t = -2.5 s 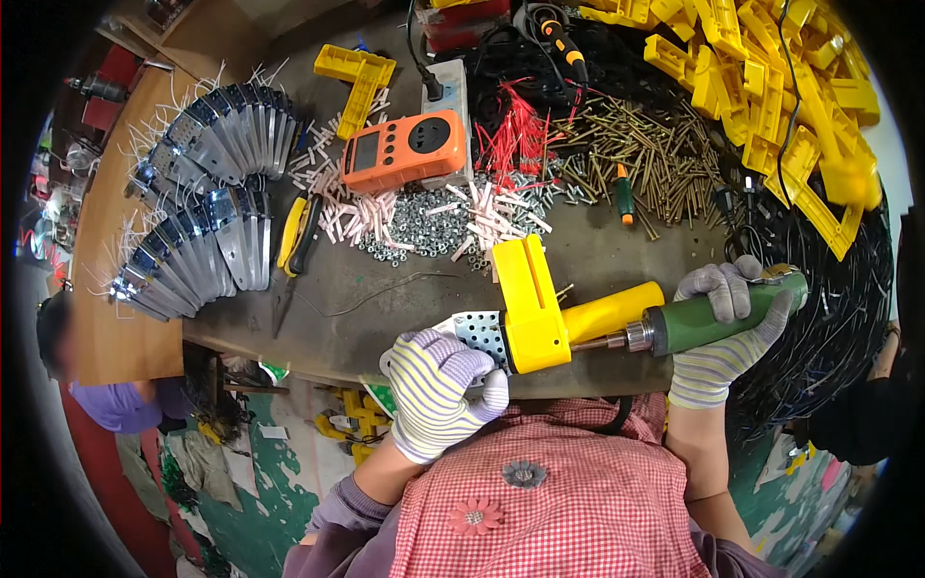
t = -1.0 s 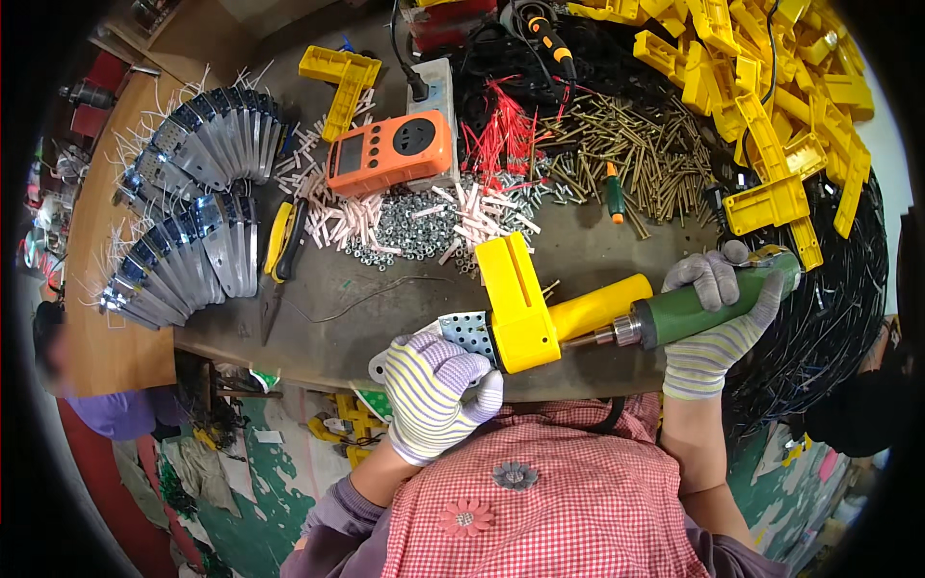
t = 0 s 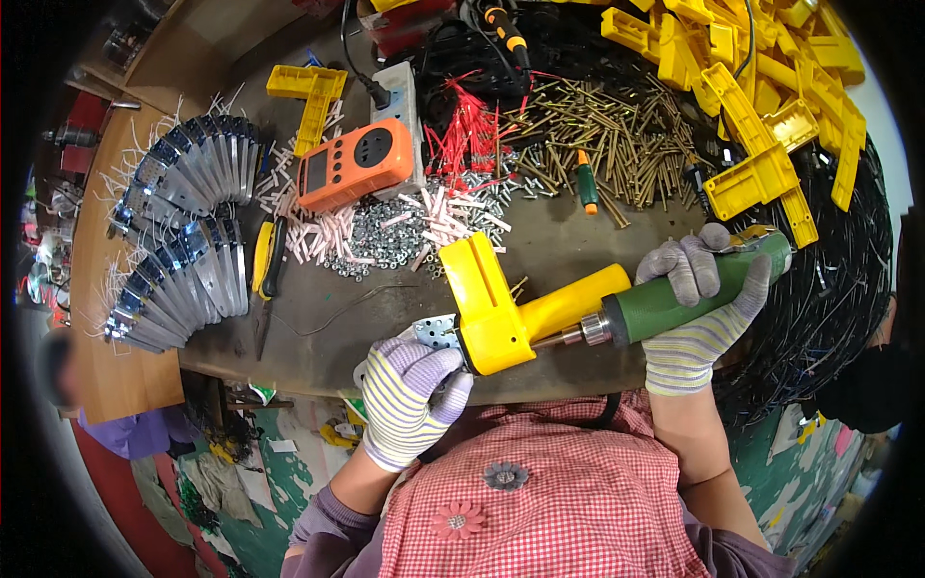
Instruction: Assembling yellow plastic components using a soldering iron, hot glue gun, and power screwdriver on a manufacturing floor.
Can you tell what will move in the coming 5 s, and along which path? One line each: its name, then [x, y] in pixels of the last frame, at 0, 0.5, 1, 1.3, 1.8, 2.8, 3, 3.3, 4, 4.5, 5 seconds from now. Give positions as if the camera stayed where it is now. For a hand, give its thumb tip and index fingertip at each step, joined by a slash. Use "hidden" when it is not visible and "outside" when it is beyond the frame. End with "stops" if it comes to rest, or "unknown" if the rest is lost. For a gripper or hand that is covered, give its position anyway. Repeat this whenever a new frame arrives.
yellow plastic housing with metal heating plate: [493, 324] [484, 323] [497, 330] [506, 330] [510, 330] [454, 360] [431, 372] stops
green electric screwdriver: [676, 299] [675, 292] [728, 224] [628, 29] [654, 84] stops
black power cord: hidden hidden hidden hidden hidden [641, 242] [640, 249] [630, 260] [625, 235] [609, 222] [610, 226]
white insulating sleeve: hidden hidden hidden hidden hidden hidden hidden [423, 291] [465, 280] [479, 313] [474, 323]
left hand: [463, 377]/[454, 362] [465, 374]/[461, 362] [453, 372]/[447, 369] [449, 368]/[446, 360] [458, 367]/[449, 358] [425, 400]/[412, 362] [412, 303]/[399, 285] [409, 295]/[405, 282] [433, 284]/[429, 271] [481, 328]/[469, 308] [482, 339]/[473, 316]
right hand: [771, 256]/[726, 246] [777, 257]/[727, 235] [772, 170]/[725, 141] [635, 85]/[662, 34] [872, 265]/[880, 274] [637, 145]/[635, 93] [603, 361]/[596, 343] [575, 403]/[570, 398] [517, 308]/[521, 293] [524, 321]/[537, 299] [534, 324]/[542, 312]

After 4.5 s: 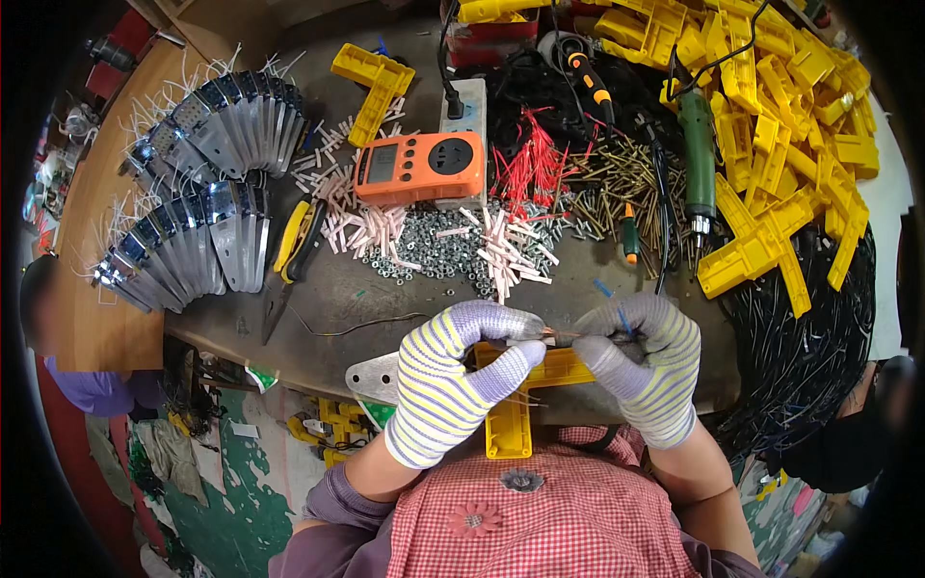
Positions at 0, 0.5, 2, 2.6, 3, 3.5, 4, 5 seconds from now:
black power cord: [662, 275] [663, 278] [666, 279] [675, 285] [668, 289] [659, 297] [665, 299] [668, 265]
white insulating sleeve: [532, 335] [530, 344] hidden hidden [612, 395] [600, 404] [578, 397] hidden
left hand: [532, 350]/[523, 330] [534, 360]/[531, 338] [562, 393]/[582, 378] [523, 288]/[524, 274] [522, 333]/[514, 308] [530, 345]/[522, 319] [533, 366]/[539, 351] [461, 390]/[489, 346]
right hand: [576, 348]/[589, 331] [586, 352]/[592, 342] [601, 364]/[600, 339] [617, 367]/[620, 351] [609, 353]/[610, 348] [593, 366]/[595, 359] [573, 368]/[586, 354] [563, 341]/[562, 325]

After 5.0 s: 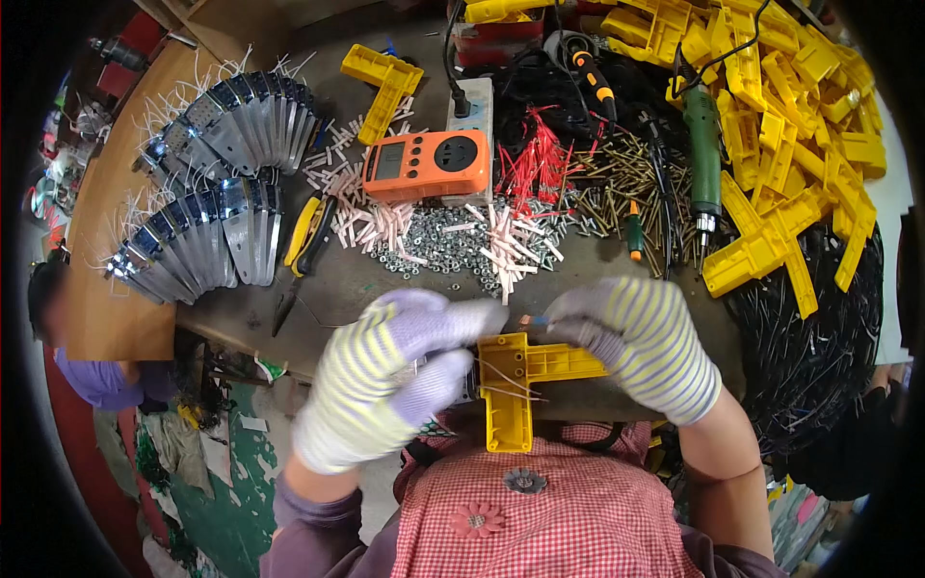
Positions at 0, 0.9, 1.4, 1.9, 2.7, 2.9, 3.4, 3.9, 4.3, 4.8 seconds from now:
black power cord: [666, 263] [675, 238] [679, 249] [659, 259] [645, 282] [645, 282] [640, 279] [625, 286] stops
red indicator light with leads: hidden hidden [558, 268] [526, 319] [521, 365] [522, 370] [523, 364] [526, 363] [529, 363] [507, 375]
left hand: [458, 383]/[485, 340] [543, 224]/[537, 215] [550, 271]/[542, 267] [511, 337]/[503, 303] [482, 370]/[474, 360] [498, 384]/[490, 371] [525, 378]/[515, 360] [505, 372]/[500, 366] [514, 377]/[504, 366] [518, 378]/[509, 370]
right hand: [561, 337]/[561, 322] [626, 276]/[611, 282] [607, 301]/[602, 280] [568, 337]/[571, 327] [539, 378]/[543, 356] [540, 375]/[547, 356] [542, 359]/[542, 349] [561, 377]/[568, 348] [543, 381]/[550, 362] [555, 391]/[554, 380]

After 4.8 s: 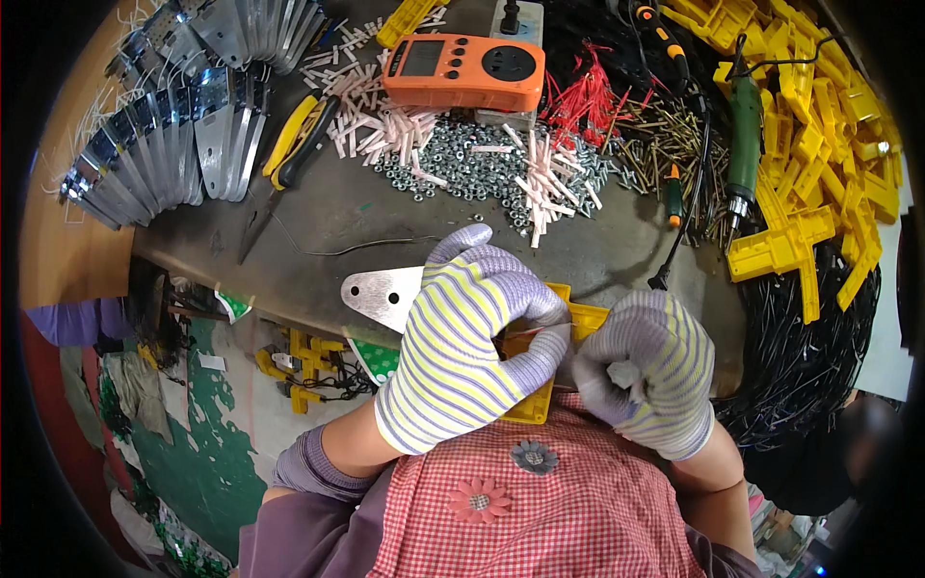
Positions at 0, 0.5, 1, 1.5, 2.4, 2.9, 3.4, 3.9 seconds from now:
red indicator light with leads: [543, 331] [553, 333] [562, 336] [495, 327] [570, 323] stops
left hand: [548, 335]/[544, 325] [542, 349]/[531, 341] [539, 345]/[538, 331] [508, 346]/[513, 299] [545, 336]/[555, 313] [553, 338]/[560, 312] [548, 333]/[547, 319] [539, 328]/[535, 315]
right hand: [588, 355]/[596, 342] [575, 373]/[576, 354] [578, 349]/[585, 329] [608, 374]/[613, 327] [583, 340]/[589, 317] [582, 328]/[589, 312] [645, 340]/[652, 328] [577, 342]/[587, 324]

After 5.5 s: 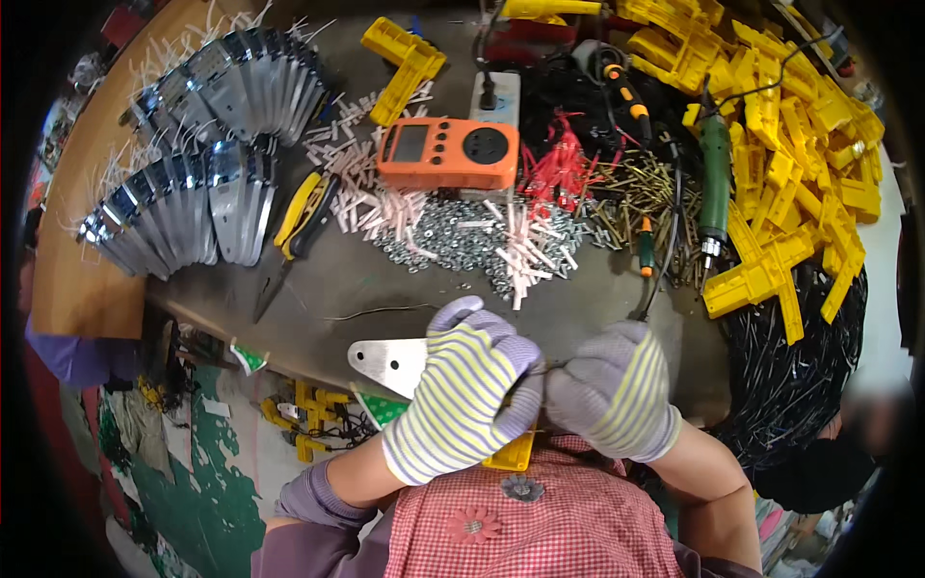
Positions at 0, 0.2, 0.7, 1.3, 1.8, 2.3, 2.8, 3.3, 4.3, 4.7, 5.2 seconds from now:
white insulating sleeve: [598, 409] [598, 409] [598, 409] [598, 409] [598, 409] [598, 409] [598, 409] [598, 409] [598, 409] [598, 409] [556, 400]
white insulating sleeve: [599, 403] [599, 403] [599, 403] [599, 403] [599, 403] [599, 403] [599, 403] [599, 403] [599, 403] [599, 403] [575, 393]
black and orange soldering iron: [626, 92] [626, 92] [701, 110] [664, 264] [665, 271] [679, 276] [689, 316] [684, 326] [643, 98] [625, 100] [625, 100]
thin solder wire: [383, 308] [383, 308] [422, 313] [504, 385] [511, 395] [506, 399] [513, 419] [516, 427] [476, 276] [430, 298] [430, 298]
left hand: [525, 386]/[528, 368] [529, 380]/[527, 352] [407, 324]/[409, 314] [480, 384]/[492, 369] [484, 395]/[491, 382] [472, 404]/[479, 394] [491, 415]/[498, 406] [494, 423]/[500, 411] [444, 282]/[451, 266] [520, 393]/[535, 375] [530, 416]/[547, 386]
right hand: [556, 390]/[557, 371] [669, 217]/[672, 184] [688, 117]/[696, 96] [698, 203]/[670, 207] [698, 208]/[668, 210] [726, 210]/[695, 209] [745, 241]/[707, 247] [744, 258]/[708, 254] [641, 122]/[651, 87] [613, 407]/[622, 392] [577, 404]/[578, 390]

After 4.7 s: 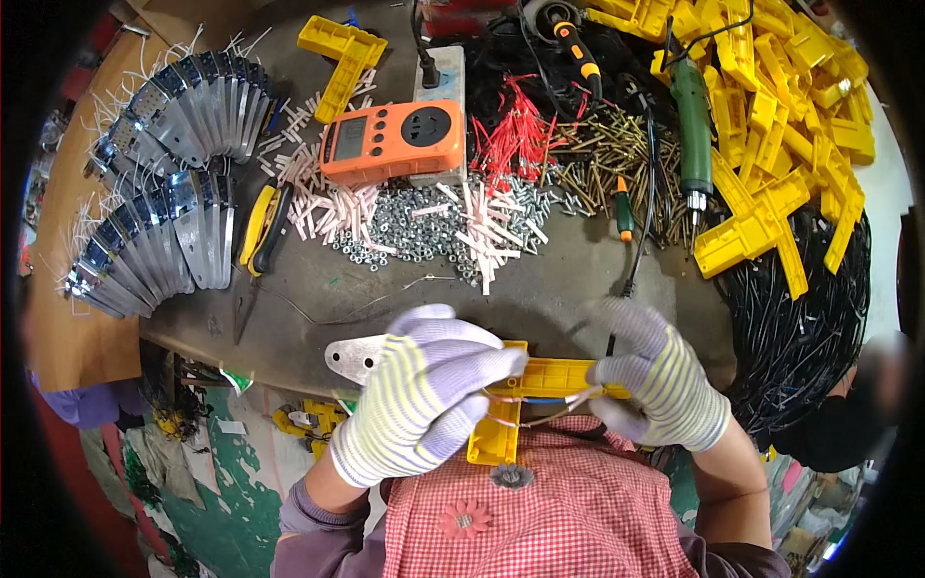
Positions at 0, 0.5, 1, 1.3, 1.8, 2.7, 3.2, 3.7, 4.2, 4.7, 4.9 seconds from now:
black power cord: [632, 286] [638, 293] [634, 290] [632, 292] [645, 310] stops
white insulating sleeve: [581, 400] [536, 391] [524, 382] [532, 401] [538, 408] stops
white insulating sleeve: [581, 394] [555, 384] [530, 373] [525, 379] [541, 376] [531, 382] stops
small green and orange screwdriver: [623, 210] [623, 210] [623, 210] [623, 210] [623, 210] [652, 225] [645, 429] [591, 412] hidden hidden hidden
left hand: [491, 390]/[508, 367] [514, 407]/[527, 375] [484, 376]/[515, 354] [478, 395]/[515, 368] [497, 375]/[547, 320] [490, 375]/[528, 297] [499, 375]/[541, 321] [503, 371]/[546, 296] [733, 484]/[681, 422] [443, 409]/[459, 327] [455, 411]/[468, 327]
right hand: [603, 390]/[611, 374] [561, 392]/[562, 375] [545, 399]/[547, 378] [556, 406]/[554, 385] [568, 380]/[574, 364] [643, 242]/[650, 217] [623, 446]/[646, 444] [591, 399]/[587, 392] [573, 451]/[564, 439] [650, 294]/[643, 275] [609, 196]/[601, 177]

